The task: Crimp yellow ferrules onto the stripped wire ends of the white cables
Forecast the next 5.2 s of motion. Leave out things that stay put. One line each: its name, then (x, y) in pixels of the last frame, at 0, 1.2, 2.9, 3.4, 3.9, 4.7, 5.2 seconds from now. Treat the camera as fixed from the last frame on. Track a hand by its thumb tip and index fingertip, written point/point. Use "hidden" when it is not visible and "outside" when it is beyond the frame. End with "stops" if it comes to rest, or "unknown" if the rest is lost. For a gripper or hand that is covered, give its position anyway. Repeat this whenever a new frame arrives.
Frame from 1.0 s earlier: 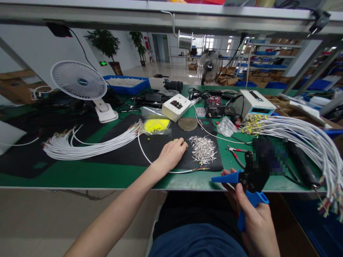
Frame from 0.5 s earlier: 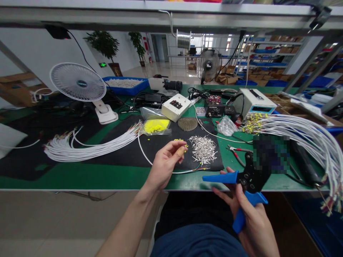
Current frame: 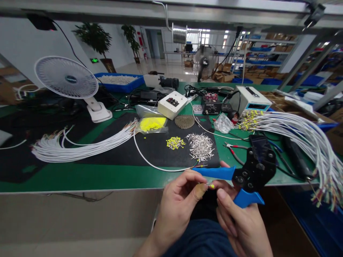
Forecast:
blue-handled crimping tool: (244, 182) (243, 191) hidden hidden (218, 215) (218, 198) (236, 177)
yellow ferrule: (212, 186) (210, 195) (209, 169) (212, 171) (207, 177) (225, 158) (235, 147)
left hand: (206, 185)/(206, 183) (205, 201)/(208, 200) (206, 171)/(205, 171) (208, 172)/(208, 171) (204, 172)/(207, 166) (188, 177)/(201, 174) (194, 167)/(197, 167)
right hand: (220, 188)/(231, 163) (211, 196)/(224, 170) unknown

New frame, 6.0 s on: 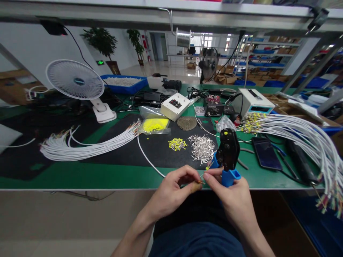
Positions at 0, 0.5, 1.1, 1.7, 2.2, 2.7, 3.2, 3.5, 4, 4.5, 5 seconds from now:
blue-handled crimping tool: (227, 163) (230, 165) (232, 167) (230, 168) (226, 165) (214, 172) (213, 173) (211, 174) (204, 176) (204, 176) (206, 174)
single white cable: (147, 158) (145, 160) (142, 161) (141, 161) (140, 158) (135, 156) (135, 155) (136, 156) (144, 154) stops
yellow ferrule: (226, 133) (230, 136) (234, 136) (231, 137) (226, 133) (207, 146) (204, 148) (202, 150) hidden hidden hidden
left hand: (203, 184)/(200, 182) (203, 177)/(202, 178) (203, 177)/(205, 176) (203, 176)/(205, 176) (193, 160)/(193, 159) (196, 155)/(197, 151) (195, 155)/(196, 151) (195, 157)/(197, 153) (191, 163)/(194, 159) (192, 163)/(194, 159) (195, 162)/(197, 158)
right hand: (206, 174)/(206, 174) (206, 180)/(209, 178) (207, 177)/(209, 176) (206, 178)/(208, 177) (213, 171)/(208, 174) (202, 178)/(201, 178) (202, 180)/(201, 177) (204, 180)/(214, 172) (207, 186)/(206, 166) (206, 185)/(205, 166) (206, 181)/(204, 170)

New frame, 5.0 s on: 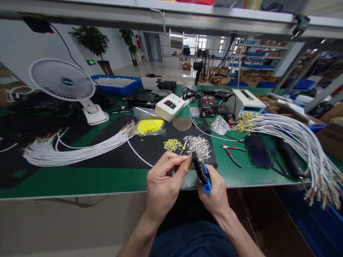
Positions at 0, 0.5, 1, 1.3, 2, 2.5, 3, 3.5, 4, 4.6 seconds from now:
blue-handled crimping tool: (202, 173) (202, 162) (203, 167) (216, 169) (248, 181) (247, 184) (248, 185) (247, 185) (241, 187) (233, 187)
single white cable: (138, 155) (119, 163) (105, 167) (117, 166) (143, 159) stops
yellow ferrule: hidden hidden hidden hidden hidden hidden hidden hidden (175, 143) (183, 154)
left hand: (190, 162)/(192, 158) (191, 150)/(192, 148) (189, 152)/(191, 148) (194, 154)/(195, 151) (200, 168)/(202, 164) (174, 150)/(175, 149) (174, 148)/(174, 150) (174, 146)/(174, 147) (176, 144)/(175, 144) (181, 155)/(180, 153)
right hand: (202, 180)/(199, 170) (197, 166)/(199, 168) (198, 173)/(197, 163) (207, 176)/(206, 161) (240, 181)/(235, 170) (238, 186)/(235, 172) (241, 186)/(235, 173) (241, 185)/(234, 174) (235, 185)/(228, 174) (228, 185)/(222, 173)

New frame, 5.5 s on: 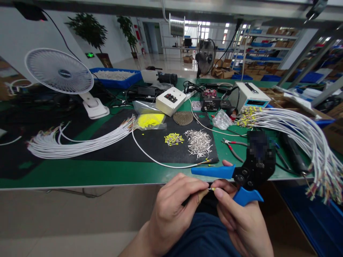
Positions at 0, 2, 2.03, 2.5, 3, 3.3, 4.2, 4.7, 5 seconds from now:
blue-handled crimping tool: (244, 181) hidden hidden hidden (221, 211) (214, 201) (232, 181) (240, 169) (236, 163)
yellow ferrule: (212, 189) (212, 171) (213, 171) (217, 175) (203, 182) (209, 172) (227, 149) (238, 139) (235, 132)
left hand: (203, 195)/(211, 189) (208, 175)/(208, 173) (208, 175)/(208, 173) (211, 177)/(212, 174) (195, 176)/(205, 174) (210, 231)/(208, 179) (202, 169)/(202, 162) (198, 170)/(202, 170) (197, 175)/(200, 175)

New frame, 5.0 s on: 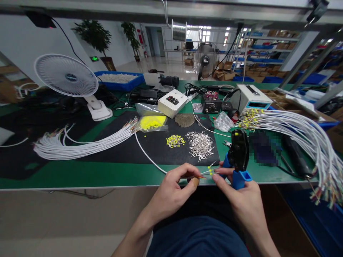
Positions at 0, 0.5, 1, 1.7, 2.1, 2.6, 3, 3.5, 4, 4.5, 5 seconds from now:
blue-handled crimping tool: (238, 166) (242, 169) (229, 169) (229, 164) (219, 168) (214, 173) (212, 174) (208, 177) (203, 179) stops
single white cable: (146, 154) (145, 155) (142, 157) (141, 157) (136, 153) (135, 153) (136, 153) (136, 152) (143, 151) stops
yellow ferrule: (236, 134) (240, 136) (225, 137) (227, 133) (216, 140) (208, 147) (204, 149) hidden hidden hidden hidden
left hand: (199, 178)/(201, 177) (200, 176)/(202, 177) (203, 179)/(206, 177) (204, 172)/(207, 170) (194, 154)/(195, 150) (196, 154)/(196, 151) (196, 153)/(197, 151) (192, 158)/(195, 154) (189, 164)/(191, 160) stops
right hand: (216, 174)/(217, 172) (216, 180)/(219, 178) (207, 177)/(207, 175) (207, 172)/(208, 171) (209, 174)/(206, 174) (202, 178)/(202, 176) (202, 179)/(202, 176) (203, 183)/(208, 165) (205, 187)/(203, 166) (203, 186)/(203, 168) (204, 185)/(202, 169)

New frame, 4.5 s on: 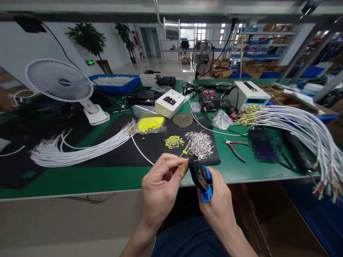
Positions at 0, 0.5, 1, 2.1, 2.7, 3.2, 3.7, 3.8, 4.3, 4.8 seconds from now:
blue-handled crimping tool: (202, 181) (203, 181) (207, 175) (228, 179) (256, 183) (252, 181) (254, 183) (254, 183) (249, 183) (246, 189)
single white cable: (141, 153) (139, 154) (132, 158) (101, 169) (136, 162) (140, 158) stops
yellow ferrule: hidden hidden hidden hidden hidden hidden hidden hidden (191, 171) (212, 193)
left hand: (186, 166)/(188, 162) (187, 166)/(190, 162) (192, 164)/(195, 161) (193, 159)/(196, 155) (206, 171)/(211, 168) (172, 149)/(173, 148) (173, 149)/(176, 152) (175, 149)/(177, 151) (188, 168)/(192, 165) (207, 193)/(211, 191)
right hand: (204, 187)/(202, 169) (204, 186)/(202, 169) (204, 180)/(202, 172) (214, 180)/(211, 165) (246, 179)/(241, 167) (240, 181)/(237, 169) (246, 181)/(239, 168) (245, 181)/(239, 168) (240, 181)/(230, 165) (216, 196)/(233, 167)

